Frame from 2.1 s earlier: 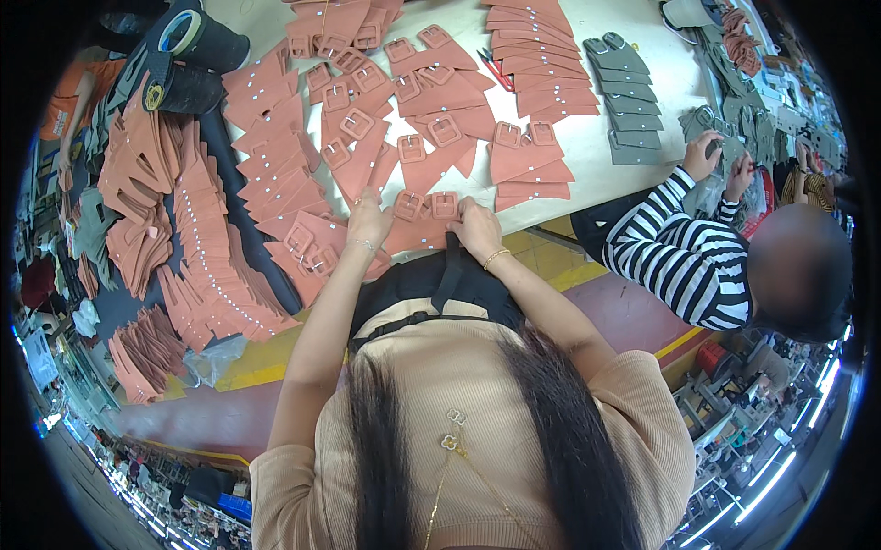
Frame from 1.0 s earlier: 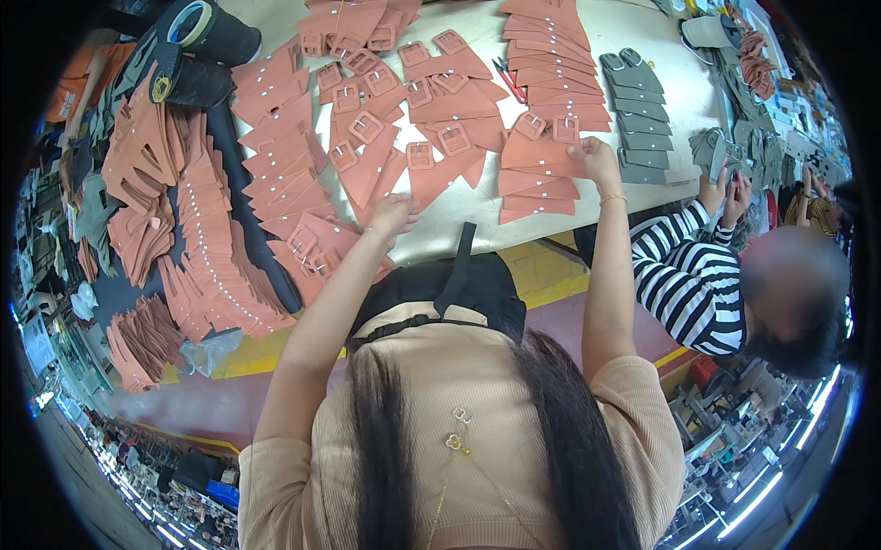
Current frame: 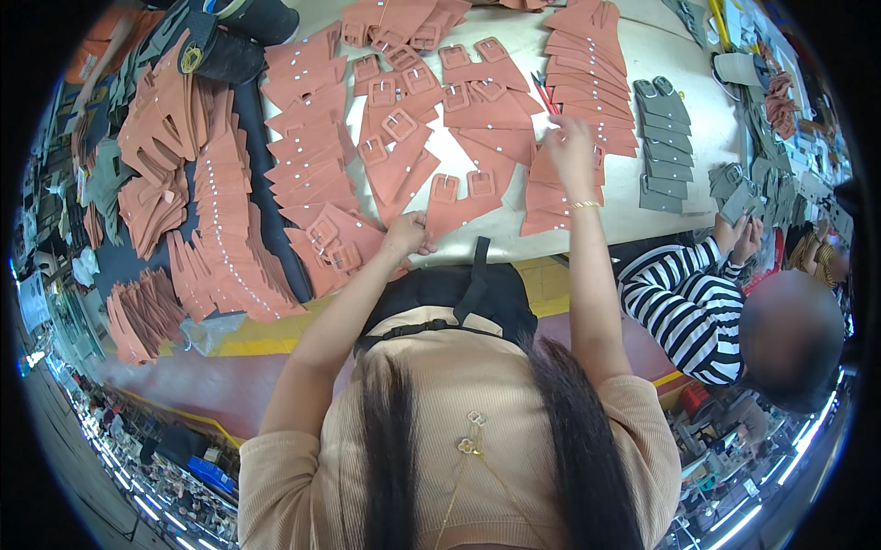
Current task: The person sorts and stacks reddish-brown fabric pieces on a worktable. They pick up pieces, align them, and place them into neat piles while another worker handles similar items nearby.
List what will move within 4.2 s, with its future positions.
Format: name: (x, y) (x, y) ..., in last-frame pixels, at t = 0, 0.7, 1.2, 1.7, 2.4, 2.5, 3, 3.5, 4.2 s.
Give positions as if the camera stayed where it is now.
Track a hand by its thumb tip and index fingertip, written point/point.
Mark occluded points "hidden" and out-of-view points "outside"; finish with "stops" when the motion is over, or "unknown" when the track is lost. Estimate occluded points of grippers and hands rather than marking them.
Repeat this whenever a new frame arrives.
reddish-brown fabric piece with two buckles: (464, 208) (455, 207) (458, 211) (462, 216) (536, 187) (558, 164) (562, 154) hidden hidden
reddish-brown fabric piece with two buckles: (385, 70) (392, 60) (438, 167) (454, 199) (528, 176) (562, 154) (568, 145) stops
left hand: (427, 232)/(428, 226) (435, 227)/(431, 231) (427, 210)/(430, 223) (435, 202)/(427, 199) (477, 181)/(476, 170) (486, 172)/(490, 162) (409, 169)/(415, 169) (396, 213)/(392, 213) (381, 201)/(373, 191)
right hand: (547, 129)/(553, 121) (401, 56)/(399, 44) (473, 145)/(469, 134) (479, 196)/(492, 184) (551, 168)/(553, 158) (585, 151)/(585, 140) (567, 123)/(583, 111) (489, 112)/(513, 99) (509, 113)/(508, 109)

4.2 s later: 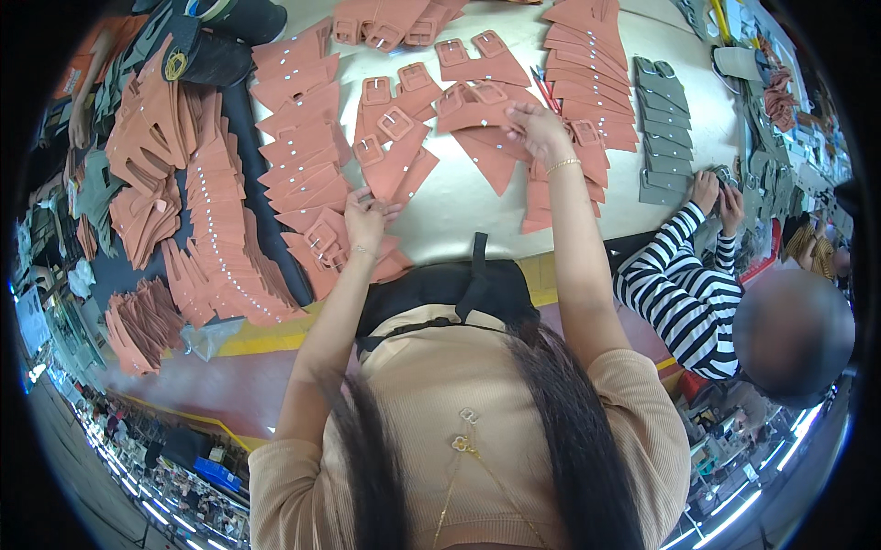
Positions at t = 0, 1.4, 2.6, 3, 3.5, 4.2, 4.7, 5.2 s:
reddish-brown fabric piece with two buckles: (480, 110) (460, 244) stops
reddish-brown fabric piece with two buckles: (388, 155) (402, 185) (440, 203) stops
reddish-brown fabric piece with two buckles: (416, 173) (314, 154) (384, 144) (425, 177) (411, 190) (430, 186) stops
reddish-brown fabric piece with two buckles: (490, 153) (490, 153) (498, 134) (488, 146) (439, 175) (423, 169) stops
left hand: (379, 200)/(370, 190) (287, 176)/(281, 161) (364, 176)/(365, 143) (391, 205)/(391, 184) (388, 202)/(383, 182) (398, 195)/(377, 187) (375, 149)/(357, 143) (374, 135)/(369, 134)
right hand: (508, 109)/(507, 104) (416, 195)/(409, 198) (499, 141)/(527, 124) (497, 141)/(514, 147) (466, 160)/(469, 156) (454, 153)/(460, 147) (508, 119)/(512, 118) (479, 233)/(491, 217)

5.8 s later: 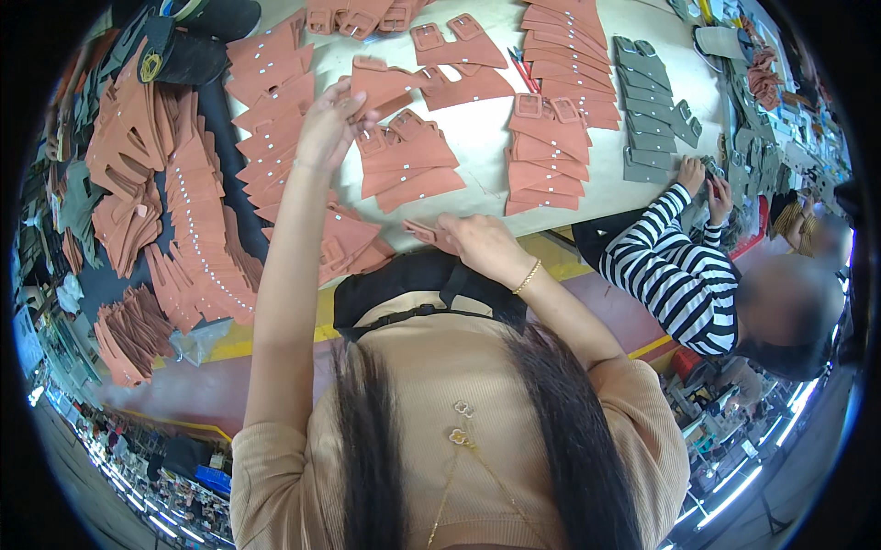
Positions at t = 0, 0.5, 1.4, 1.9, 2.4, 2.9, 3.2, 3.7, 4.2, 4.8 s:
reddish-brown fabric piece with two buckles: (432, 235) (372, 167) (392, 132) (392, 132) (392, 132) (392, 132) (392, 132) hidden hidden hidden
reddish-brown fabric piece with two buckles: (465, 88) (465, 88) (465, 88) (454, 90) (524, 94) (550, 126) stops
reddish-brown fabric piece with two buckles: (379, 87) (367, 99) (367, 99) (370, 91) (379, 78) (370, 90) (386, 111) (383, 116) stops
left hand: (359, 99)/(354, 89) (356, 162)/(354, 147) (342, 159)/(330, 145) (353, 102)/(336, 90) (362, 74)/(359, 57) (355, 130)/(344, 112) (349, 146)/(335, 121) (343, 166)/(345, 121) (481, 178)/(473, 181) (528, 176)/(520, 172)
right hand: (452, 239)/(449, 229) (408, 150)/(400, 138) (453, 105)/(470, 91) (482, 85)/(500, 84) (528, 83)/(538, 86) (402, 87)/(405, 70) (419, 114)/(420, 92) (423, 119)/(436, 95) (571, 130)/(592, 135) (555, 143)/(570, 151)

